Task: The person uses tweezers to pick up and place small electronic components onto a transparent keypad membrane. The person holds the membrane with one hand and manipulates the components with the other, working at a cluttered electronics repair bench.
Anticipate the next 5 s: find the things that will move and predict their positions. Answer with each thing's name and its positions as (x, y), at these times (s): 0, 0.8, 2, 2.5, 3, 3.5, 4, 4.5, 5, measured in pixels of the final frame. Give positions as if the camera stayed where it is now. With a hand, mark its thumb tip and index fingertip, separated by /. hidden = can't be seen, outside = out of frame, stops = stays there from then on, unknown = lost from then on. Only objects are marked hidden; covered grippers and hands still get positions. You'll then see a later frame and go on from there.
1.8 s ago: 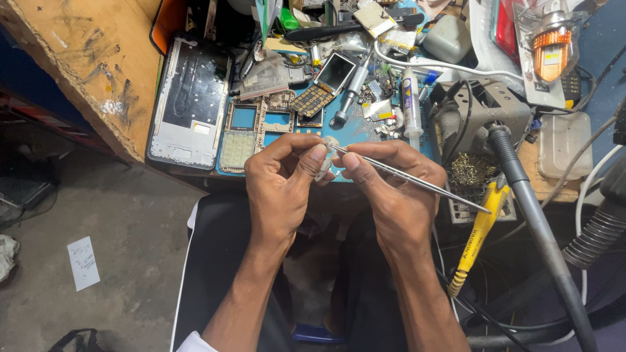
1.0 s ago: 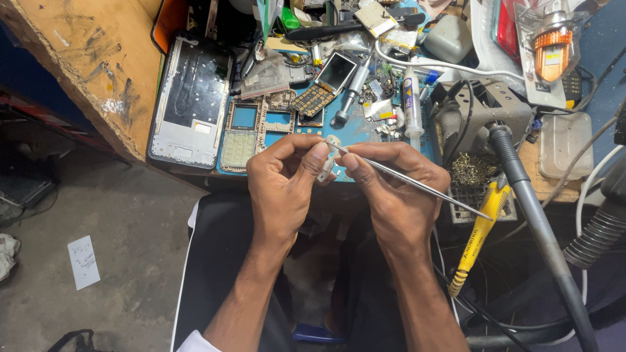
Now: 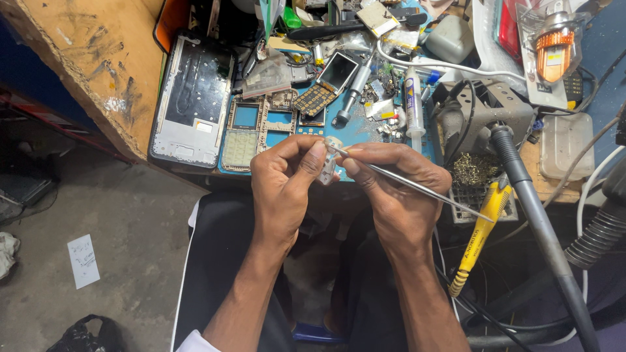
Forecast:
metal tweezers: (411, 183) (417, 180) (412, 180) (413, 177) (414, 179) (406, 189) (394, 187) (397, 186) (401, 186)
translucent keypad membrane: (329, 160) (328, 158) (330, 157) (330, 155) (329, 153) (310, 148) stops
left hand: (322, 145)/(334, 146) (320, 143)/(332, 145) (325, 144)/(331, 147) (325, 144)/(331, 145) (318, 141)/(327, 144) (298, 133)/(307, 140) (301, 134)/(311, 139) (304, 134)/(308, 147) (304, 135)/(308, 147)

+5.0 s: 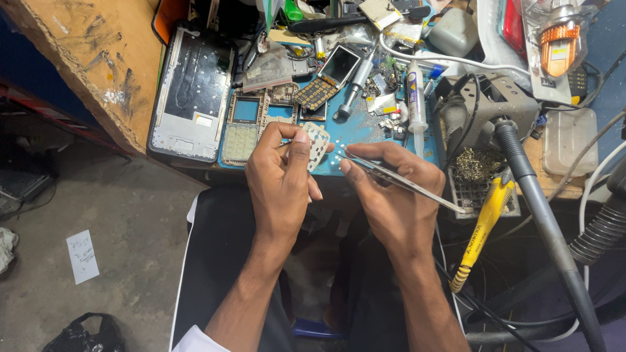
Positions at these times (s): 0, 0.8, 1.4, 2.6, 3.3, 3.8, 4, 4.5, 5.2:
metal tweezers: (403, 182) (424, 178) (423, 181) (418, 175) (415, 170) (412, 169) (411, 169) (412, 170) (416, 173)
translucent keypad membrane: (312, 146) (346, 157) (334, 146) stops
left hand: (305, 130)/(309, 143) (342, 149)/(346, 150) (336, 150)/(336, 138) (332, 145)/(332, 138) stops
right hand: (346, 162)/(353, 148) (364, 145)/(373, 135) (365, 147)/(375, 139) (359, 151)/(363, 144) (358, 153)/(360, 145) (357, 155)/(357, 146) stops

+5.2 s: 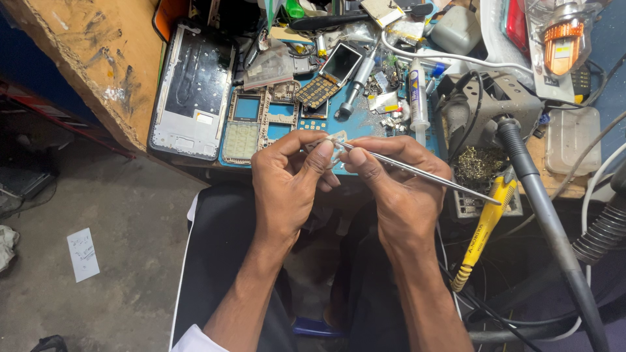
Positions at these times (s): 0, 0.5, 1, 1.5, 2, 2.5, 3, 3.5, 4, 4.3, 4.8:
metal tweezers: (418, 172) (418, 165) (417, 167) (417, 166) (415, 165) (418, 167) (420, 167) (422, 166) (422, 165) (421, 164) (433, 164)
right hand: (355, 154)/(360, 144) (359, 150)/(363, 144) (359, 152)/(363, 142) (357, 153)/(364, 142) (357, 152)/(361, 143) (358, 152)/(364, 145) (360, 154)/(366, 147) (359, 153)/(366, 147) (361, 154)/(367, 149) (364, 154)/(369, 148) (368, 145)/(375, 141)

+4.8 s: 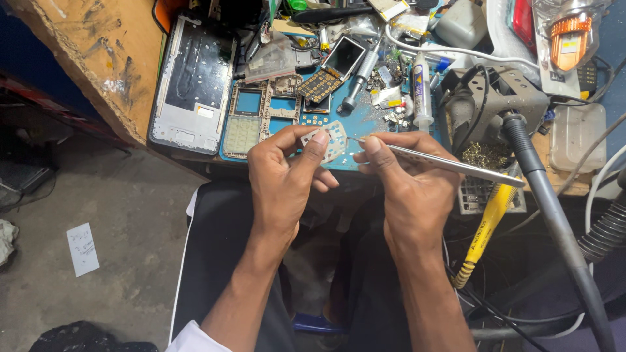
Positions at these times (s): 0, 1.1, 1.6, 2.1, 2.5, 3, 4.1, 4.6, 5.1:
metal tweezers: (436, 161) (416, 159) (418, 159) (419, 159) (421, 160) (422, 160) (443, 168) (422, 167) (420, 166)
translucent keypad membrane: (325, 142) (319, 141) (317, 140) (317, 140) (314, 140) (313, 141) (311, 140) stops
left hand: (324, 133)/(330, 134) (320, 130)/(323, 137) (318, 129)/(321, 138) (318, 129)/(319, 139) (315, 127)/(318, 140) (313, 128)/(316, 138) (309, 128)/(316, 136) (305, 126)/(311, 136) (305, 127)/(311, 136)
right hand: (370, 142)/(378, 138) (353, 146)/(360, 141) (357, 141)/(359, 138) (355, 144)/(357, 137) (363, 144)/(361, 137) (364, 148)/(360, 137) (386, 140)/(386, 126) (364, 154)/(357, 148) (362, 156)/(355, 151)

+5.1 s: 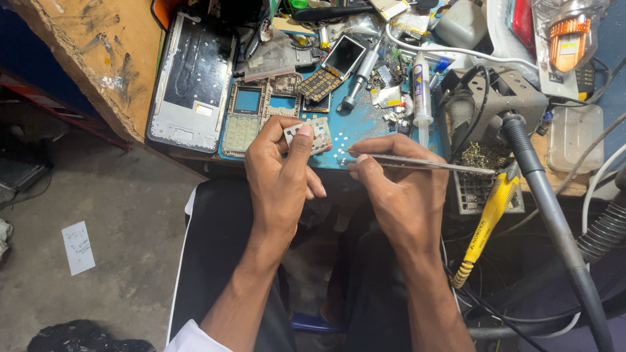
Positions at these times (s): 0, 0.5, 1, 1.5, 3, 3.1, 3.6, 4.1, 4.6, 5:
metal tweezers: (421, 164) (420, 161) (439, 164) (440, 162) (429, 165) (427, 164) (413, 163) (411, 163) (411, 162) (416, 167)
translucent keypad membrane: (308, 136) (310, 136) (321, 136) (334, 130) (340, 132) (331, 125) (317, 117) (319, 118) stops
left hand: (306, 125)/(311, 134) (309, 125)/(312, 134) (320, 128)/(324, 131) (325, 132)/(346, 143) (342, 147)/(345, 157) (333, 141)/(336, 153) (321, 132)/(327, 139) (323, 135)/(327, 141) (324, 134)/(328, 140) (326, 135)/(330, 146)
right hand: (362, 155)/(356, 149) (364, 154)/(355, 149) (382, 136)/(380, 127) (396, 136)/(378, 124) (365, 143)/(361, 137) (367, 144)/(365, 128) (356, 149)/(363, 133) stops

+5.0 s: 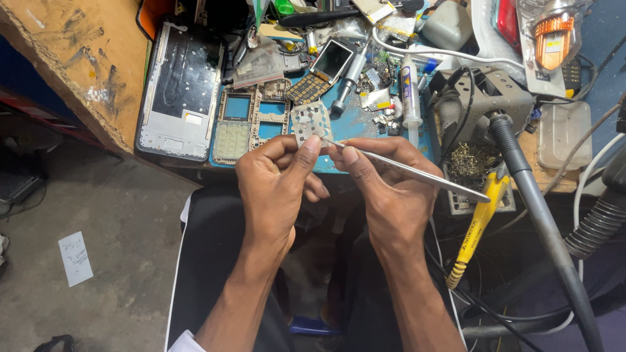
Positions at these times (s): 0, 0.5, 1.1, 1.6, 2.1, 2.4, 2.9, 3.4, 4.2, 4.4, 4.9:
metal tweezers: (406, 170) (405, 171) (427, 167) (428, 166) (414, 164) (416, 163) (415, 162) (413, 164) (410, 165) stops
translucent keypad membrane: (312, 125) (309, 125) (313, 125) (315, 128) (326, 131) (329, 135) (329, 134) (325, 136) stops
left hand: (316, 140)/(321, 152) (309, 137)/(314, 160) (317, 138)/(322, 150) (320, 140)/(326, 149) (318, 142)/(334, 153) (322, 144)/(335, 152) (326, 146)/(335, 148) (321, 145)/(327, 146) stops
right hand: (348, 152)/(353, 142) (345, 155)/(351, 146) (365, 149)/(370, 142) (368, 147)/(372, 142) (360, 150)/(364, 138) (364, 146)/(364, 135) (364, 146)/(365, 134) (357, 151)/(361, 140) (353, 153)/(355, 142) stops

